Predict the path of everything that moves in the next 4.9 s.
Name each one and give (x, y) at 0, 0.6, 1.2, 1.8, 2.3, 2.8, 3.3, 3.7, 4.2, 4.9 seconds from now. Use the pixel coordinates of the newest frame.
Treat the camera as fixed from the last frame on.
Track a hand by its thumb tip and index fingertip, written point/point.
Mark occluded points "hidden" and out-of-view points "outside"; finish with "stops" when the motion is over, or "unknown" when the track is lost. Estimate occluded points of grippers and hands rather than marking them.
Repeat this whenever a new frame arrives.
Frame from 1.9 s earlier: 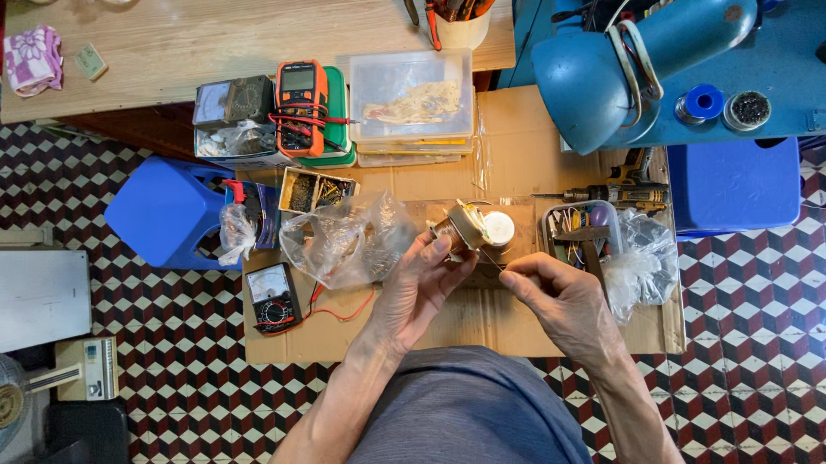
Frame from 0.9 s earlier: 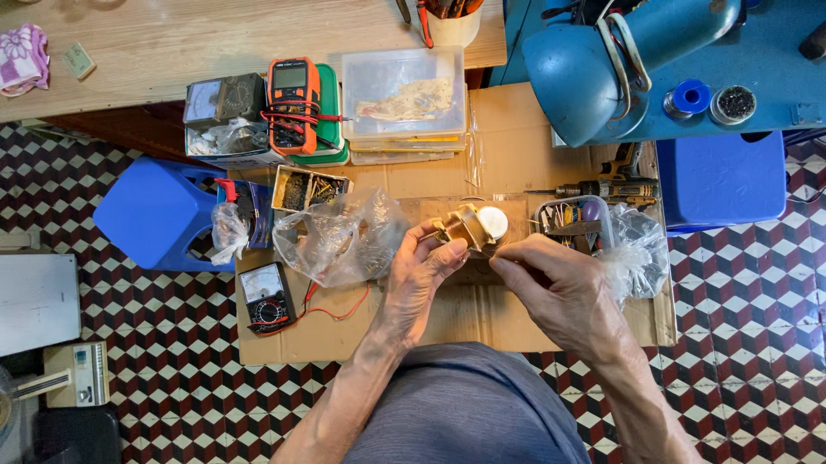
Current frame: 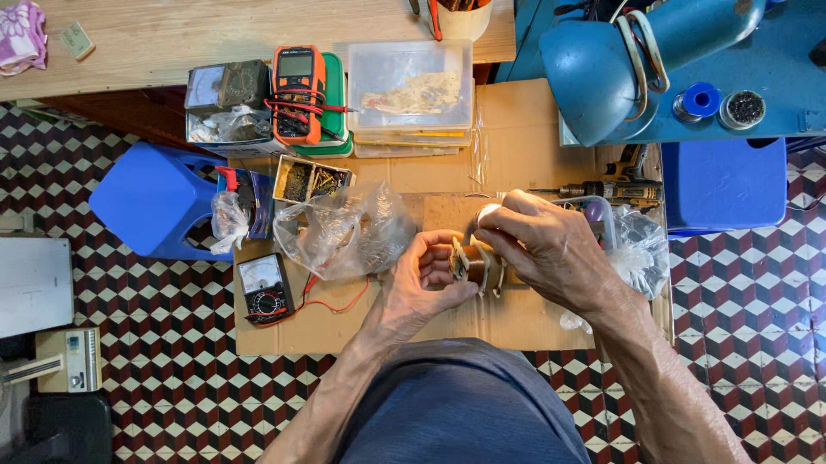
small transformer with copper winding: (478, 267) (486, 276) (468, 227) (477, 237) (450, 257) (472, 289) (544, 285) (525, 290) (545, 278) (558, 316)
left hand: (473, 290)/(458, 238) (475, 307)/(471, 246) (455, 240)/(467, 222) (465, 249)/(478, 239) (441, 274)/(431, 243) (465, 299)/(468, 266) (553, 300)/(524, 261) (531, 312)/(489, 276) (543, 291)/(512, 266) (569, 334)/(535, 292)
right hand: (483, 238)/(485, 226) (488, 229)/(486, 226) (504, 250)/(494, 242) (509, 252)/(506, 250) (492, 301)/(491, 291) (519, 370)/(517, 357) (637, 348)/(623, 333) (599, 354)/(595, 345) (630, 347)/(626, 338) (595, 310)/(592, 295)

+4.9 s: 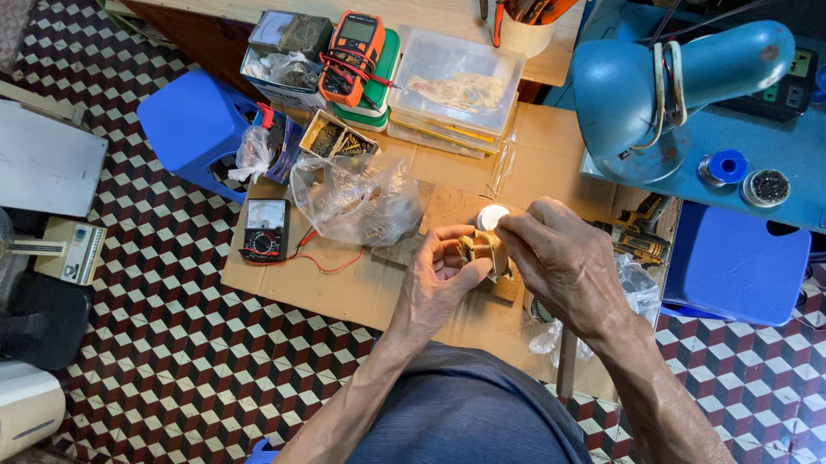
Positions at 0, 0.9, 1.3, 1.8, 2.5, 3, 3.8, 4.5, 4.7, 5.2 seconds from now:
small transformer with copper winding: (481, 254) (496, 303) (494, 312) (492, 323) (458, 248) (460, 247) (468, 254) (485, 304) (493, 317) (497, 338)
left hand: (484, 267)/(470, 233) (491, 327)/(478, 267) (489, 338)/(476, 275) (482, 357)/(475, 287) (438, 256)/(449, 249) (439, 254)/(448, 250) (460, 269)/(441, 247) (486, 321)/(468, 277) (488, 337)/(469, 282) (492, 370)/(478, 303)
right hand: (505, 240)/(506, 226) (500, 244)/(503, 235) (498, 262)/(500, 254) (503, 283)/(498, 279) (506, 290)/(505, 284) (503, 297)/(504, 288) (501, 301)/(499, 288) (486, 271)/(493, 263) (493, 268)/(496, 260) (495, 281)/(494, 269)

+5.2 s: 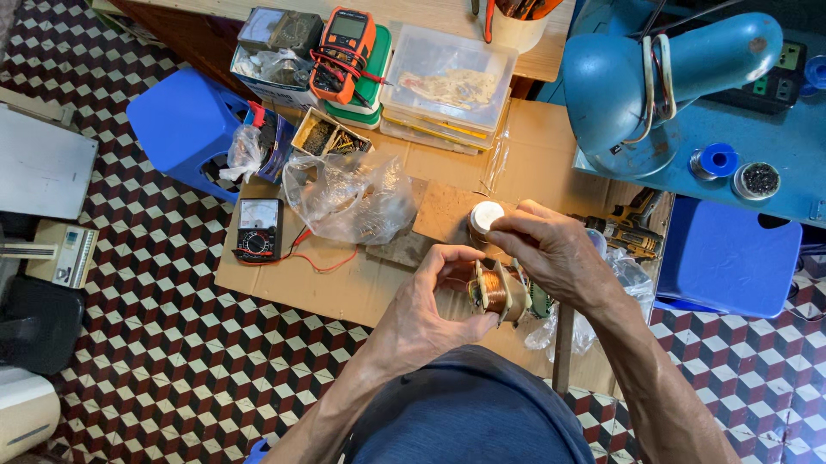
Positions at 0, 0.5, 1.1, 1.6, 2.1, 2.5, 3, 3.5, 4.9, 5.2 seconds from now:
small transformer with copper winding: (498, 290) (484, 271) (471, 229) (476, 238) (485, 270) (482, 273) (492, 288) (494, 294) (478, 244) (474, 259)
left hand: (493, 320)/(478, 258) (472, 293)/(459, 240) (455, 240)/(448, 222) (481, 260)/(453, 219) (484, 295)/(467, 239) (477, 294)/(462, 242) (485, 317)/(476, 251) (479, 321)/(478, 259) (462, 249)/(454, 233) (464, 262)/(459, 241)
right hand: (495, 239)/(493, 229) (498, 266)/(488, 258) (506, 272)/(504, 270) (503, 258)/(508, 249) (504, 232)/(513, 218) (500, 239)/(514, 224) (496, 237)/(506, 226) (494, 250)/(495, 243) (508, 268)/(513, 262) (491, 241)/(498, 231)

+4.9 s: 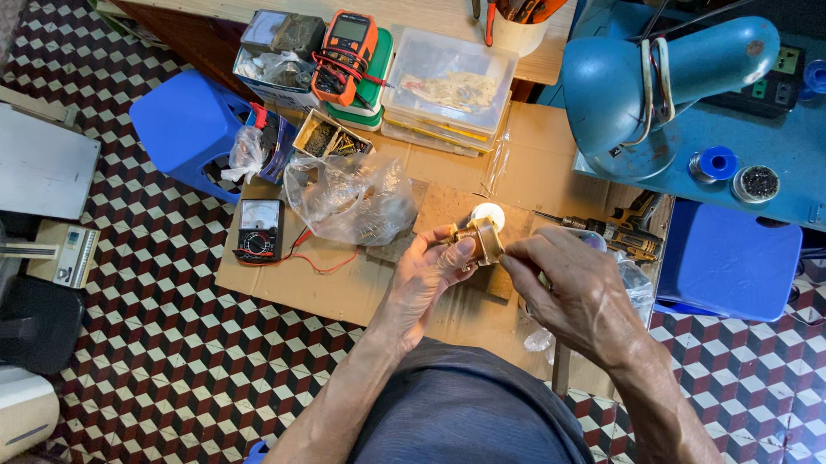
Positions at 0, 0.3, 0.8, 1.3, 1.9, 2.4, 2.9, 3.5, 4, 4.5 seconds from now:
small transformer with copper winding: (479, 241) (475, 256) (489, 276) (497, 288) (472, 232) (464, 228) (460, 228) (474, 255) (480, 273) (486, 280)
left hand: (463, 245)/(455, 231) (465, 258)/(460, 238) (477, 286)/(468, 250) (485, 308)/(480, 254) (449, 241)/(449, 224) (441, 231)/(456, 230) (439, 234)/(444, 231) (467, 265)/(455, 236) (464, 271)/(463, 253) (470, 280)/(469, 259)
right hand: (509, 264)/(514, 257) (492, 237)/(499, 227) (493, 222)/(503, 215) (498, 235)/(504, 228) (509, 292)/(510, 289) (506, 295)/(507, 292) (506, 290)/(510, 287) (488, 252)/(495, 236) (490, 227)/(498, 220) (494, 228)/(501, 222)

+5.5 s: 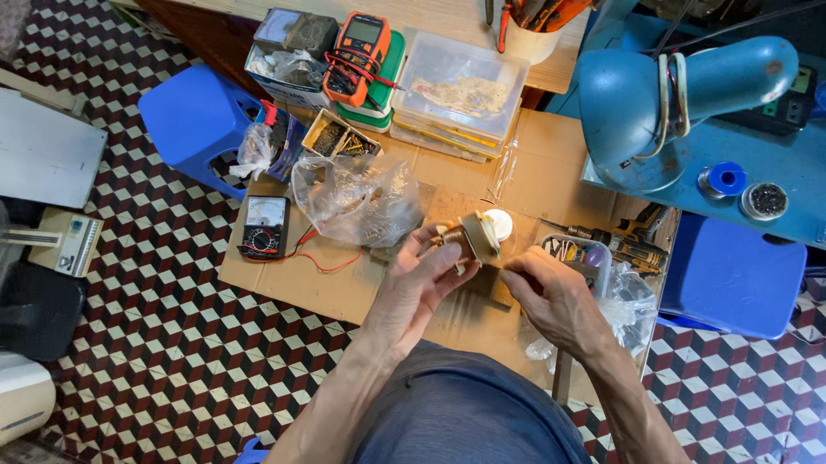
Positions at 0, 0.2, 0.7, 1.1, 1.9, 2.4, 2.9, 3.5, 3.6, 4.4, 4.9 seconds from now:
small transformer with copper winding: (470, 240) (462, 230) (473, 244) (480, 281) (483, 292) (486, 295) (486, 298) (493, 310) (494, 308) (469, 236) (475, 237)
left hand: (452, 253)/(450, 228) (439, 236)/(447, 227) (455, 257)/(445, 236) (470, 298)/(457, 255) (470, 290)/(463, 275) (482, 294)/(466, 274) (479, 321)/(471, 268) (476, 337)/(480, 280) (473, 335)/(474, 276) (447, 244)/(460, 239) (458, 252)/(466, 235)
right hand: (507, 277)/(509, 271) (507, 291)/(508, 287) (505, 287)/(508, 281) (493, 254)/(504, 248) (492, 248)/(500, 245) (499, 256)/(503, 251) (502, 257)/(506, 252) (504, 264)/(505, 261) (503, 271)/(499, 266) (518, 279)/(516, 280) (520, 275)/(518, 274)

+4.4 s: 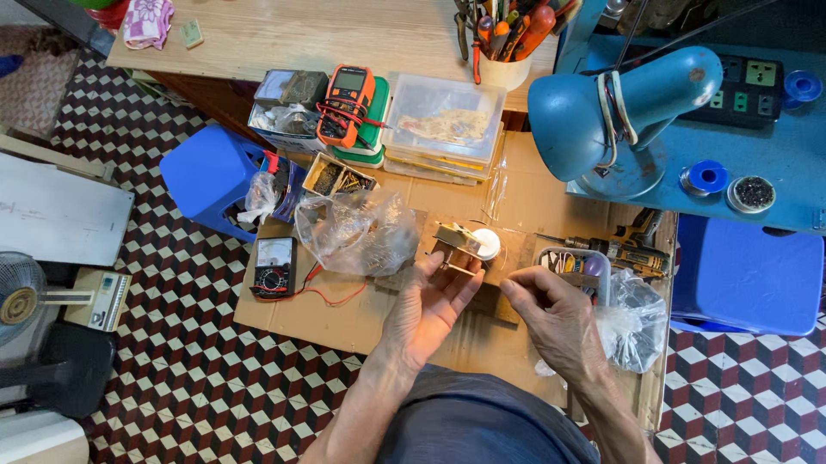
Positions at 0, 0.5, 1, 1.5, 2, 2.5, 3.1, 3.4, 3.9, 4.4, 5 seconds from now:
small transformer with copper winding: (457, 249) (462, 249) (475, 262) (475, 269) (477, 295) (476, 317) (478, 323) (457, 268) (467, 268) (472, 274) (473, 286)
left hand: (436, 258)/(450, 253) (446, 264)/(455, 248) (482, 284)/(471, 243) (481, 291)/(459, 248) (473, 307)/(460, 266) (470, 338)/(464, 279) (460, 351)/(464, 287) (439, 282)/(446, 262) (450, 280)/(457, 270) (473, 287)/(446, 264) (480, 295)/(452, 268)
right hand: (509, 286)/(509, 287) (510, 282)/(510, 282) (499, 283)/(498, 281) (496, 276)/(500, 265) (490, 267)/(499, 258) (486, 280)/(494, 271) (493, 292)/(496, 287) (493, 300)/(494, 295) (495, 295)/(499, 289) (498, 298)/(506, 293) (497, 292)/(506, 286)

